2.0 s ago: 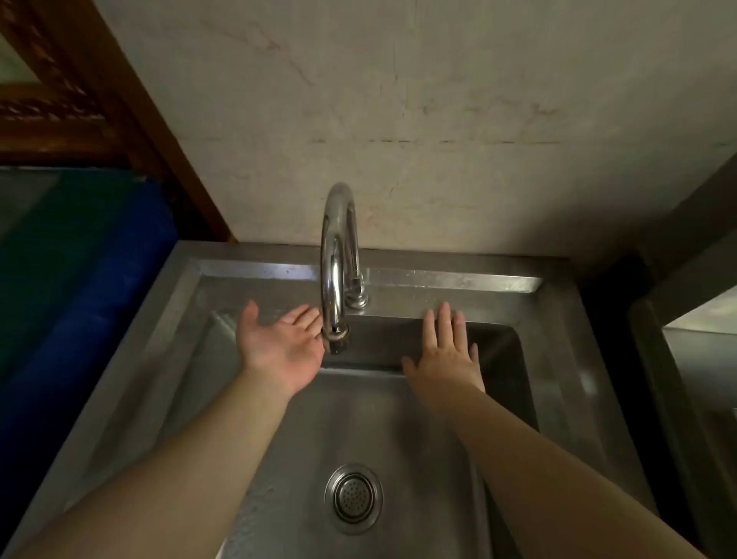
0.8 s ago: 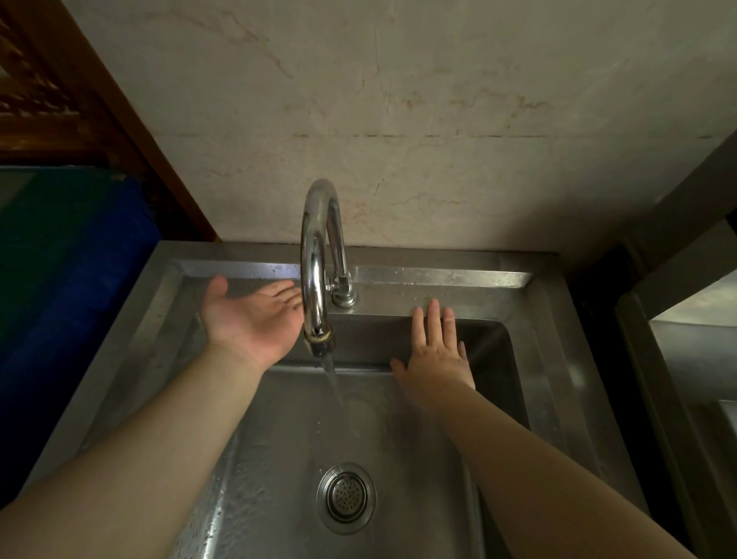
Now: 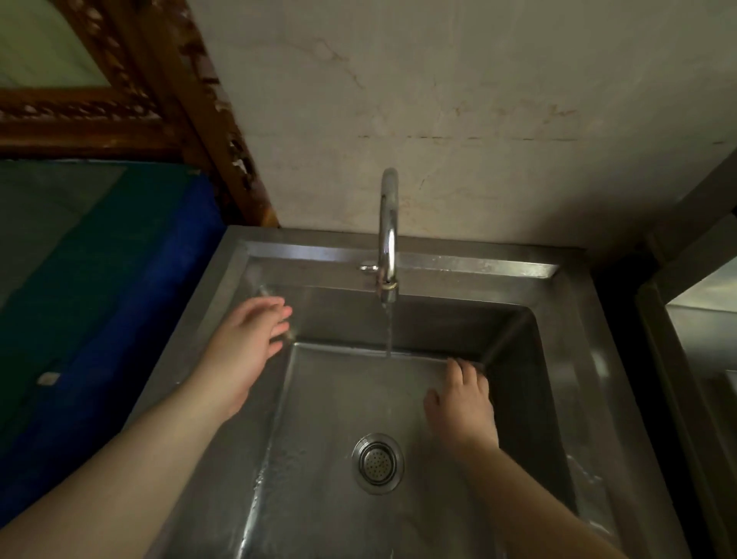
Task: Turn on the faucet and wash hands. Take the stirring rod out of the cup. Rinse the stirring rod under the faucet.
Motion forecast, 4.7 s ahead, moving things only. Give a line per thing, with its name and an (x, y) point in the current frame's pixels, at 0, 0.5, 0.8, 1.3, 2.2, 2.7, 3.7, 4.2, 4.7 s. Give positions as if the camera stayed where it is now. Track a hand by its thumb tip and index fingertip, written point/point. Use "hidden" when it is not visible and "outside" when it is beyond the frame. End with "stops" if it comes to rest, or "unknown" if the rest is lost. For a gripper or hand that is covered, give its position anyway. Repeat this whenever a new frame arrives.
twisted metal stirring rod: hidden hidden outside outside outside outside (268, 519) (481, 401) (426, 408)
left hand: (279, 307)/(290, 298) outside outside outside outside outside (205, 480)/(207, 471) (377, 368)/(381, 363) (388, 343)/(389, 346)
right hand: (433, 391)/(452, 361) (138, 538)/(154, 501) outside outside outside outside (366, 426)/(344, 447) (497, 390)/(486, 390) (436, 376)/(430, 389)

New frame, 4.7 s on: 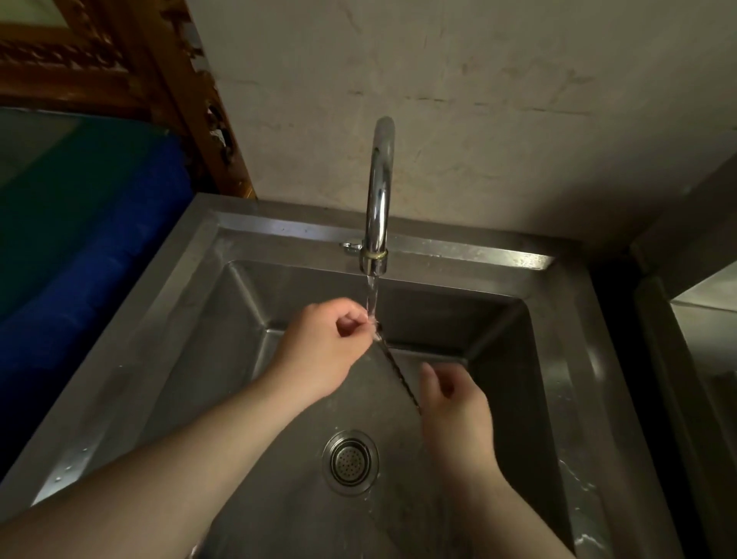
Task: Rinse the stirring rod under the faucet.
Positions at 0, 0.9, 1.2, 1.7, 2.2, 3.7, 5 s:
twisted metal stirring rod: (415, 400) (392, 370) (378, 347) (364, 332) (383, 360) (377, 386) (400, 478)
left hand: (372, 326)/(373, 330) (380, 321)/(374, 334) (376, 322)/(374, 337) (334, 334)/(337, 335) (389, 374)/(398, 378) (368, 362)/(362, 343) (246, 391)/(222, 362)
right hand: (424, 366)/(416, 381) (377, 343)/(362, 355) (381, 354)/(365, 357) (402, 324)/(399, 328) (362, 308)/(362, 309) (376, 405)/(373, 411) (405, 482)/(406, 483)

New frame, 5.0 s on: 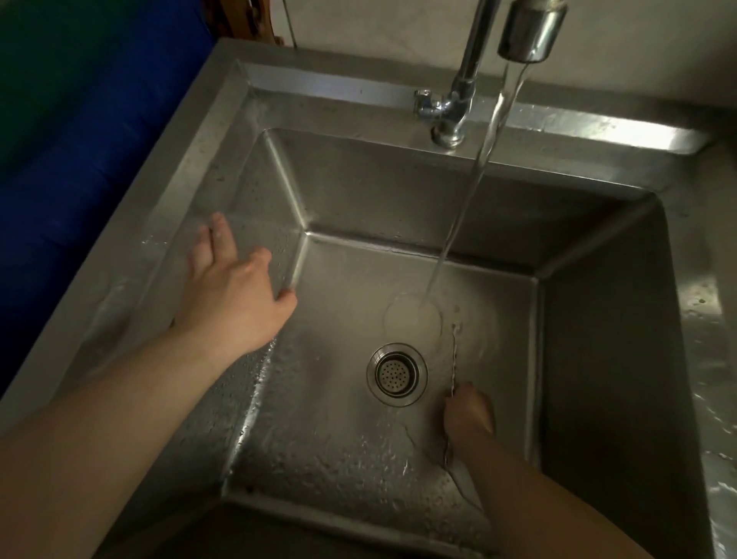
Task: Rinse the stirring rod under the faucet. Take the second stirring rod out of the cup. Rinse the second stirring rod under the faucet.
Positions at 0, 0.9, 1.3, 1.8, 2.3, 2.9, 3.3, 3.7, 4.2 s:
twisted metal stirring rod: hidden hidden outside outside outside outside outside (128, 371) (590, 296)
right hand: (456, 399)/(456, 400) (58, 437)/(40, 449) outside outside outside outside outside (399, 297)/(355, 305) (658, 324)/(651, 321)

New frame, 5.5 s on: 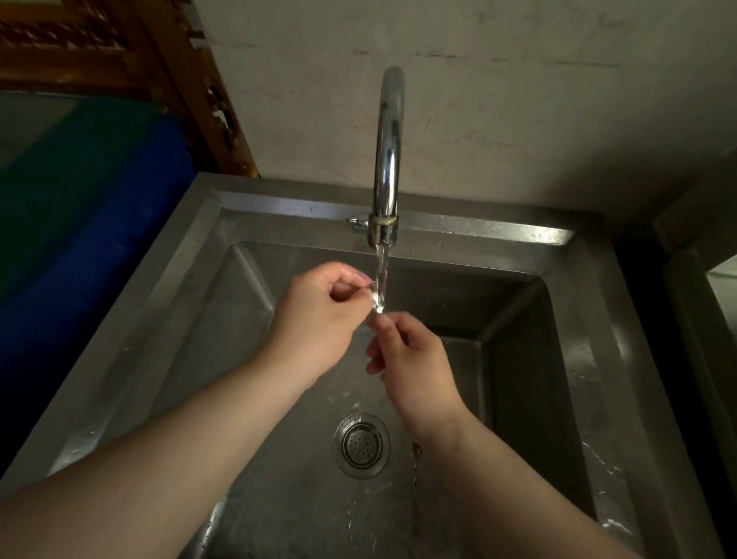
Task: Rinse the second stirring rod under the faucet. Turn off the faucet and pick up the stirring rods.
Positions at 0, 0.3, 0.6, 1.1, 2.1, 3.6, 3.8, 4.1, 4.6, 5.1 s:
twisted metal stirring rod: (394, 369) (396, 391) (399, 383) (397, 352) (363, 322) (402, 464) (398, 466) (397, 462) stops
left hand: (369, 290)/(373, 283) (390, 296)/(392, 277) (405, 282)/(424, 280) (400, 267)/(416, 275) (367, 335)/(375, 344) (249, 351)/(209, 314) (245, 358)/(209, 325) (249, 361)/(215, 334) (253, 364)/(218, 327) (258, 363)/(218, 318)
right hand: (379, 314)/(363, 329) (384, 324)/(363, 333) (396, 325)/(376, 334) (385, 318)/(369, 333) (357, 260)/(359, 264) (403, 476)/(400, 476) (398, 481)/(396, 479) (404, 482)/(402, 477) (406, 426)/(403, 435) (367, 253)/(368, 235)

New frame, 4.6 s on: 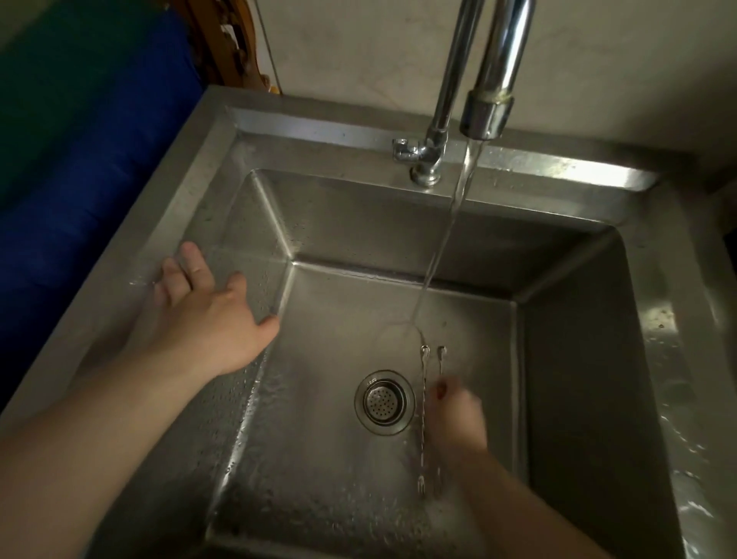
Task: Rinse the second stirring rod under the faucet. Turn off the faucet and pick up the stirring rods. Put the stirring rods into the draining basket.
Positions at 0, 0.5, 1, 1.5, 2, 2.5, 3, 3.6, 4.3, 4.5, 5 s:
twisted metal stirring rod: (444, 419) (444, 419) (444, 419) (444, 419) (444, 419) (443, 419) (443, 410) outside hidden hidden outside
twisted metal stirring rod: (423, 420) (423, 420) (423, 420) (423, 420) (423, 420) (419, 417) (405, 399) (578, 371) hidden hidden outside
left hand: (277, 310)/(236, 268) (282, 309)/(236, 257) (281, 313)/(237, 265) (280, 313)/(234, 269) (410, 384)/(399, 380) (413, 430)/(412, 430) (405, 420)/(398, 423) (546, 424)/(539, 432) unknown
right hand: (437, 386)/(434, 395) (413, 186)/(412, 167) (422, 218)/(398, 153) (428, 220)/(395, 156) (467, 364)/(466, 352) (440, 439)/(439, 444) (436, 431)/(436, 434) (618, 459)/(628, 482) unknown

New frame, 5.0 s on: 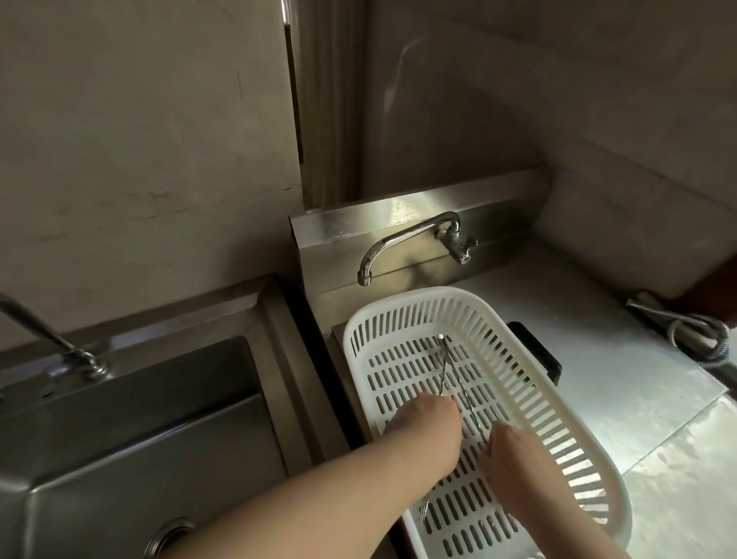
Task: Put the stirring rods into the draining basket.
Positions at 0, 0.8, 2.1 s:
twisted metal stirring rod: (436, 426) (425, 440) (431, 441)
left hand: (422, 437)/(434, 426) (423, 454)/(420, 397) (438, 462)/(427, 390)
right hand: (497, 446)/(491, 456) (485, 431)/(483, 439) (470, 430)/(473, 435)

